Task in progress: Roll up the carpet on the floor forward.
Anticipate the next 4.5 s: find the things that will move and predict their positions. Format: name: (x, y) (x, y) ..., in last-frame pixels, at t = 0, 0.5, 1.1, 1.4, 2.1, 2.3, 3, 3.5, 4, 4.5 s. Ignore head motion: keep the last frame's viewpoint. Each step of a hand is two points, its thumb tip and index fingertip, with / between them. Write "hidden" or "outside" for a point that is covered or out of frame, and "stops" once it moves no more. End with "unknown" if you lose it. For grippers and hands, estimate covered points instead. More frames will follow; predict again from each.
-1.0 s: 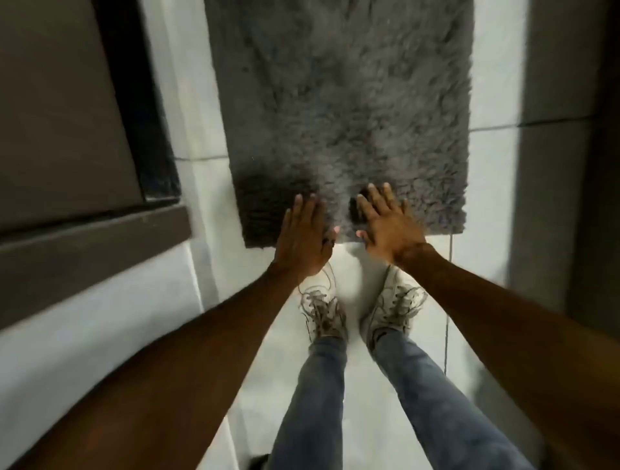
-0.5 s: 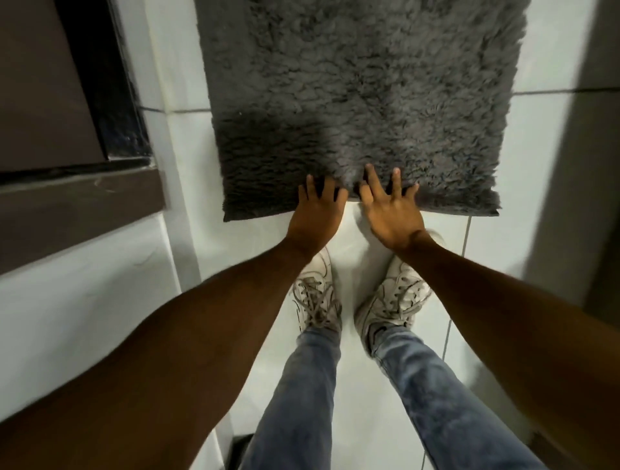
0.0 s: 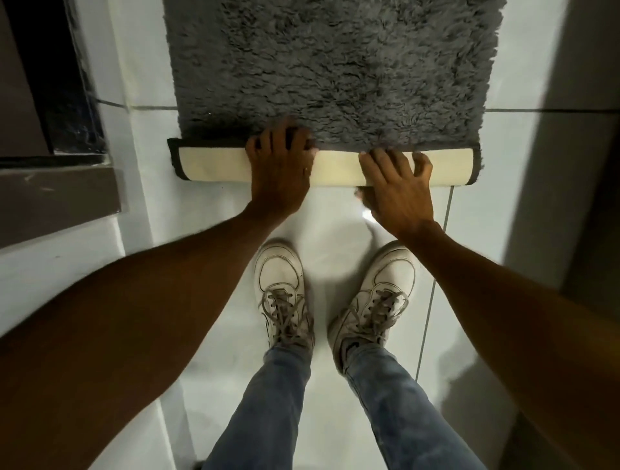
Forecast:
gray shaggy carpet: (331, 82) (341, 77) (340, 81) (340, 67) (348, 102) (346, 101) (353, 59) (362, 82) (373, 106) (376, 85)
left hand: (308, 152)/(297, 138) (312, 188)/(294, 157) (333, 188)/(316, 147) (318, 181)/(315, 137) (318, 214)/(309, 175) (321, 179)/(313, 143) (331, 125)/(320, 78) (332, 183)/(324, 137) (354, 174)/(348, 123) (363, 165)/(359, 94)
right hand: (358, 192)/(369, 153) (368, 190)/(388, 172) (347, 169)/(353, 133) (347, 167)/(345, 136) (350, 185)/(355, 161) (359, 181)/(367, 148) (357, 156)/(361, 84) (364, 196)/(362, 153) (360, 230)/(390, 161) (389, 165)/(403, 97)

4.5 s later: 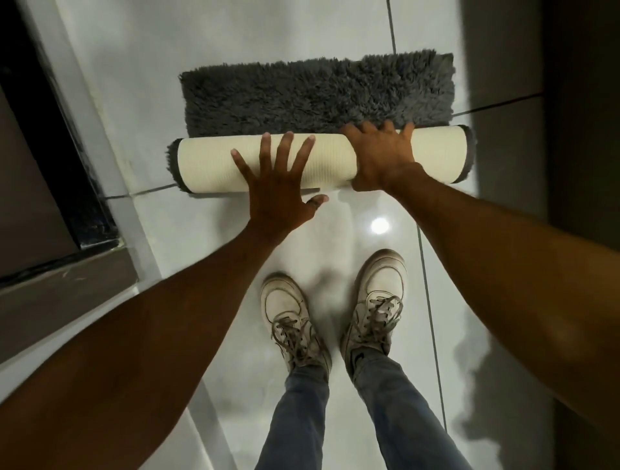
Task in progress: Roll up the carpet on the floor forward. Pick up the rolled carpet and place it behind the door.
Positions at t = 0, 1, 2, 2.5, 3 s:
gray shaggy carpet: (320, 131) (343, 172) hidden hidden hidden
left hand: (324, 197)/(305, 144) (322, 204)/(320, 136) unknown
right hand: (348, 191)/(345, 134) (355, 174)/(364, 185) unknown

